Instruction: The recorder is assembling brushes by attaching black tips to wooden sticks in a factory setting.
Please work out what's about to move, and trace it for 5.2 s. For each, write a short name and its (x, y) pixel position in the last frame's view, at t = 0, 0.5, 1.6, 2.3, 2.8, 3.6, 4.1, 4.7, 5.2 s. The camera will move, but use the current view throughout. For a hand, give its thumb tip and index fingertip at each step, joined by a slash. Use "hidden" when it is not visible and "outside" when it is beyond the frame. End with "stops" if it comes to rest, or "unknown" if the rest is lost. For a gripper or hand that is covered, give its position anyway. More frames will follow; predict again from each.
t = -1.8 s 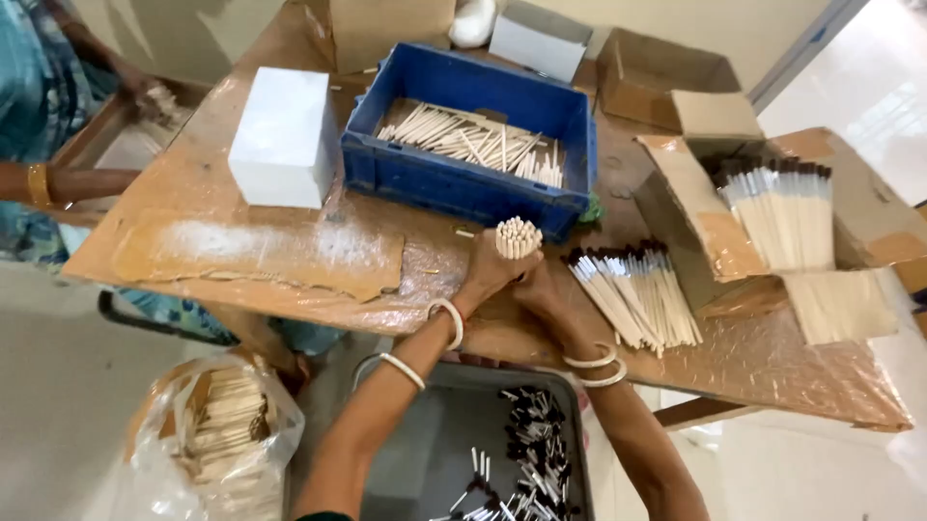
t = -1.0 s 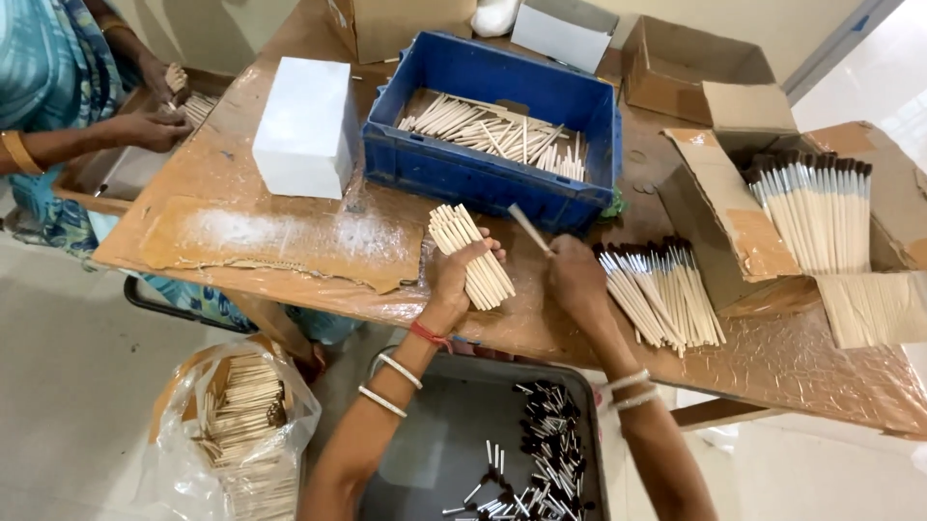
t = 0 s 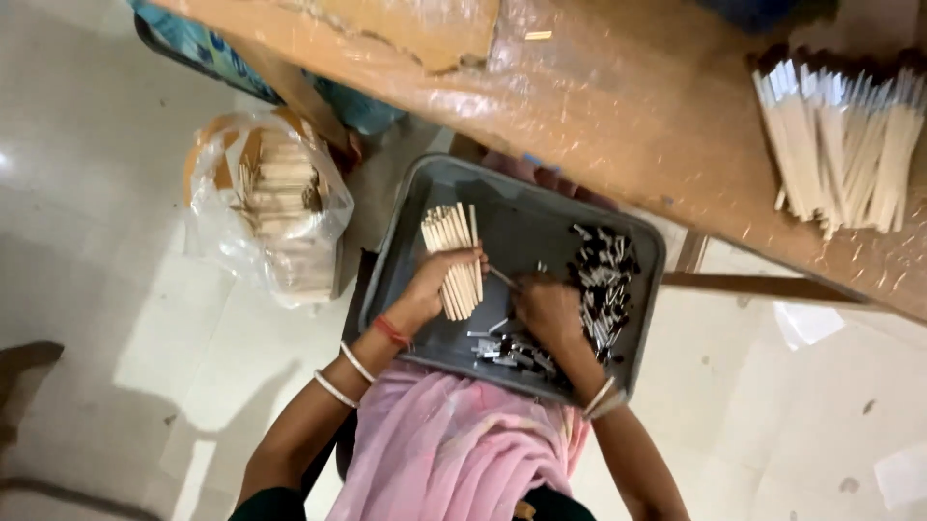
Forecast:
bundle of wooden sticks: (453, 260) (480, 309) (476, 323) (481, 329) (473, 324) stops
bundle of wooden sticks: hidden hidden hidden (541, 315) (511, 376) (553, 311) (564, 331) (569, 362) (577, 318)
left hand: (476, 246)/(479, 241) (499, 313)/(503, 301) (494, 322)/(502, 311) (500, 334)/(506, 320) (498, 330)/(495, 316) (504, 328)/(508, 317) (495, 320)/(503, 304) (499, 323)/(504, 311) (503, 326)/(501, 312)
right hand: (515, 288)/(521, 279) (514, 330)/(504, 319) (525, 350)/(518, 340) (506, 317)/(508, 311) (506, 358)/(494, 347) (532, 309)/(530, 321) (544, 326)/(541, 317) (555, 352)/(527, 341) (561, 313)/(548, 316)

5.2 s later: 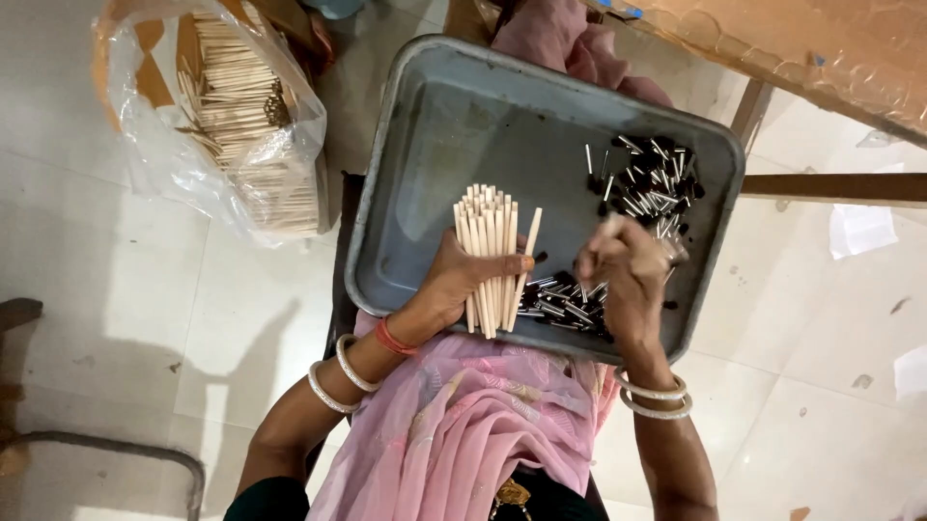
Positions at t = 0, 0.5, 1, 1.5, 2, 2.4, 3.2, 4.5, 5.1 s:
bundle of wooden sticks: (626, 246) (573, 232) (584, 176) (591, 214) (653, 200) (578, 209) (536, 310) (601, 207) (562, 302)
right hand: (604, 241)/(584, 246) (528, 247)/(536, 241) (571, 178)/(569, 180) (531, 242)/(544, 235) (606, 179)/(602, 179) (539, 233)/(548, 226) (526, 297)/(514, 280) (548, 224)/(554, 213) (548, 301)/(524, 274)

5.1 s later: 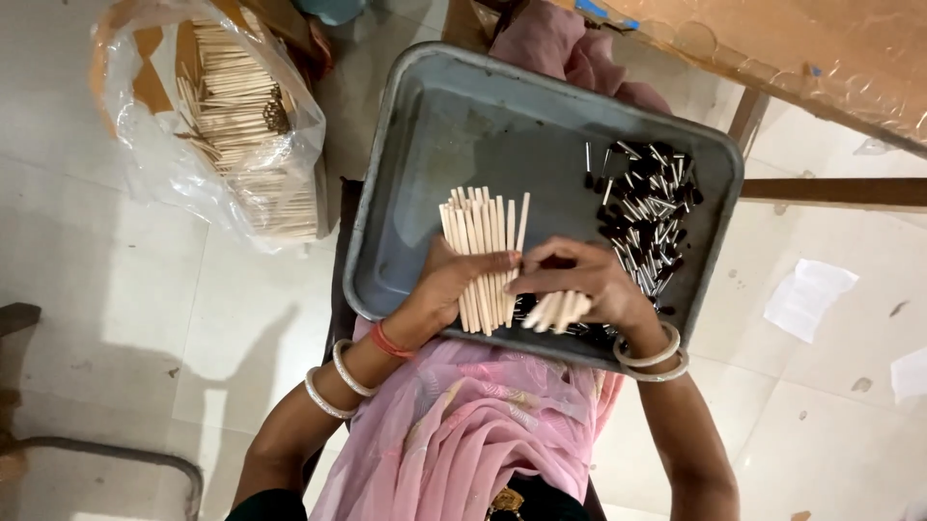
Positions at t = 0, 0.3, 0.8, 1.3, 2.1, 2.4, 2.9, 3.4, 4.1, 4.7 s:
bundle of wooden sticks: (481, 259) (490, 261) (499, 264) (499, 265) (494, 269) (487, 265) (488, 259) (499, 265) (500, 265) (476, 254)
bundle of wooden sticks: (559, 307) (599, 249) (572, 220) (570, 218) (569, 208) (643, 197) (591, 194) (669, 187) (577, 209) (599, 217)
left hand: (513, 257)/(509, 244) (517, 262)/(520, 247) (533, 279)/(525, 252) (533, 277)/(524, 253) (531, 274)/(526, 256) (515, 262)/(528, 251) (511, 259)/(522, 246) (525, 275)/(534, 259) (534, 279)/(529, 259) (506, 246)/(512, 229)
right hand: (546, 305)/(521, 279) (554, 261)/(547, 252) (524, 244)/(540, 224) (518, 247)/(527, 230) (526, 235)/(539, 211) (584, 193)/(587, 186) (570, 224)/(598, 230) (596, 183)/(600, 181) (521, 245)/(533, 220) (552, 220)/(549, 208)

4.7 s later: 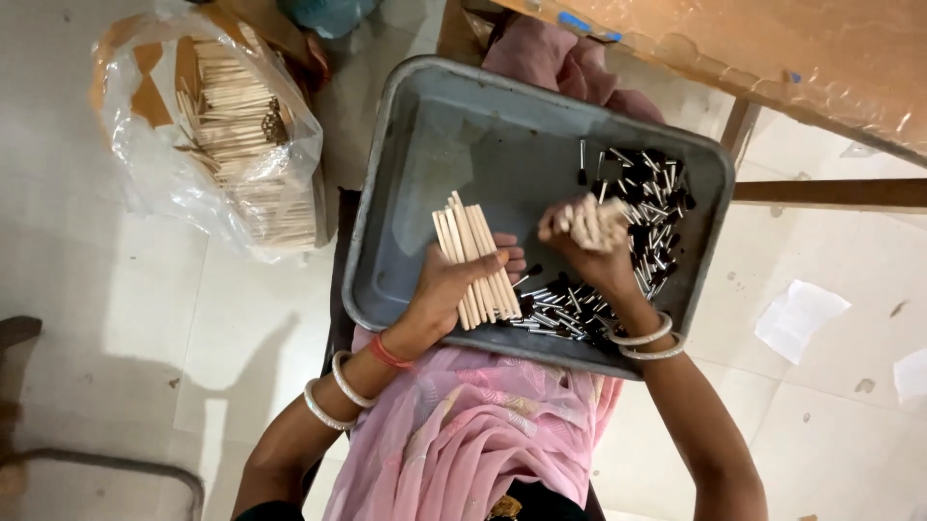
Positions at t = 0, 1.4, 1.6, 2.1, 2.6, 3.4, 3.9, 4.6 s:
bundle of wooden sticks: (475, 262) (494, 267) (493, 267) (497, 277) (487, 264) (493, 270) (490, 270) (478, 257)
bundle of wooden sticks: (595, 224) (637, 194) (645, 224) (588, 198) (605, 215) (614, 213) (602, 211) (529, 312)
left hand: (504, 254)/(510, 237) (521, 265)/(534, 259) (516, 267)/(533, 258) (525, 276)/(531, 267) (509, 251)/(523, 240) (515, 265)/(528, 248) (512, 257)/(526, 253) (503, 246)/(510, 235)
right hand: (549, 228)/(546, 216) (582, 212)/(596, 182) (574, 216)/(596, 201) (537, 228)/(551, 211) (567, 225)/(574, 217) (562, 224)/(579, 208) (556, 234)/(558, 215) (518, 293)/(508, 276)

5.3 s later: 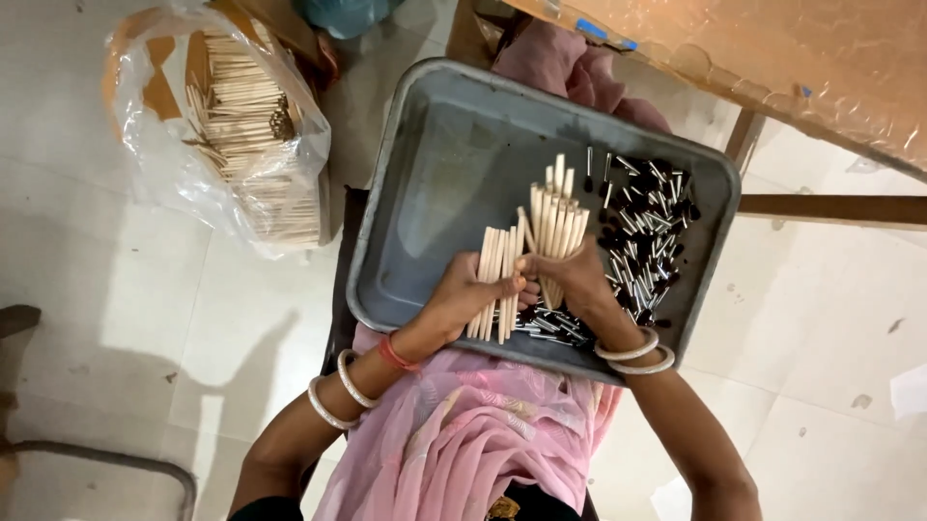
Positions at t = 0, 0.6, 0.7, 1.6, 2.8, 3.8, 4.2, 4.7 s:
bundle of wooden sticks: (497, 281) (493, 276) (492, 270) (500, 278) (476, 272) hidden hidden hidden
bundle of wooden sticks: (556, 226) (638, 239) (595, 234) (580, 217) (525, 321) (544, 256) (552, 168) (683, 181)
left hand: (520, 278)/(529, 269) (502, 260)/(524, 254) (501, 256)/(521, 249) (513, 270)/(526, 258) (476, 244)/(493, 246) (472, 196)/(523, 217) (563, 222)/(571, 146) (685, 262)/(832, 73)
right hand: (522, 258)/(531, 235) (571, 237)/(593, 210) (550, 243)/(568, 227) (531, 244)/(546, 221) (509, 284)/(510, 277) (515, 256)/(515, 233) (517, 196)/(525, 159) (678, 196)/(691, 116)

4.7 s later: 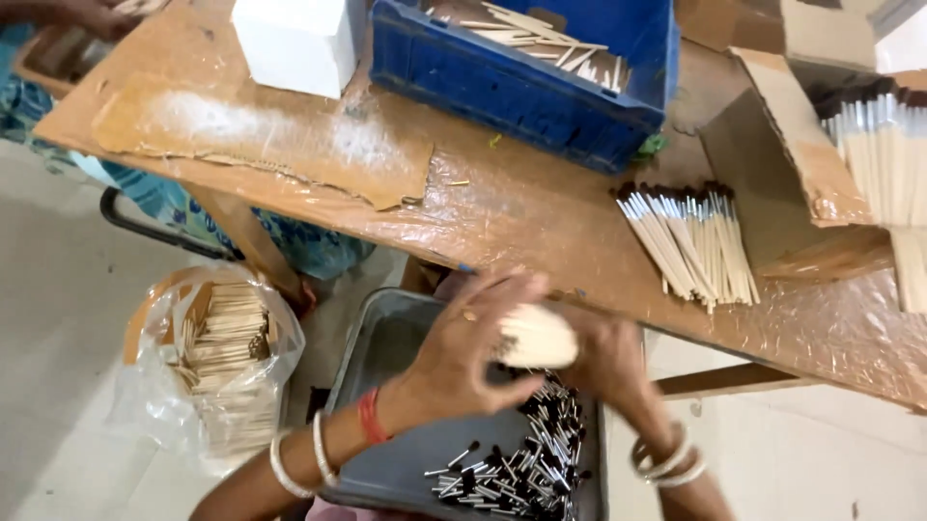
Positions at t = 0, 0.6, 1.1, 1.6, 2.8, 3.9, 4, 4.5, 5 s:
bundle of wooden sticks: (533, 337) (593, 185) (600, 174) (581, 179) (330, 16) (378, 70) (389, 106) (439, 239) (431, 396)
white box: (297, 41) (297, 41) (297, 41) (297, 41) outside (314, 9) (312, 9) (312, 9) hidden
left hand: (534, 378)/(535, 284) (604, 210)/(603, 172) (605, 219)/(607, 162) (569, 230)/(582, 187) (214, 84)/(201, 95) (339, 71)/(256, 24) (299, 33)/outside (322, 217)/(334, 217) (425, 416)/(442, 422)
right hand: (550, 352)/(541, 305) (616, 185)/(605, 147) (561, 163)/(604, 90) (554, 171)/(565, 157) outside (355, 23)/(365, 8) (369, 77)/(368, 64) (421, 273)/(420, 266) (427, 464)/(417, 460)

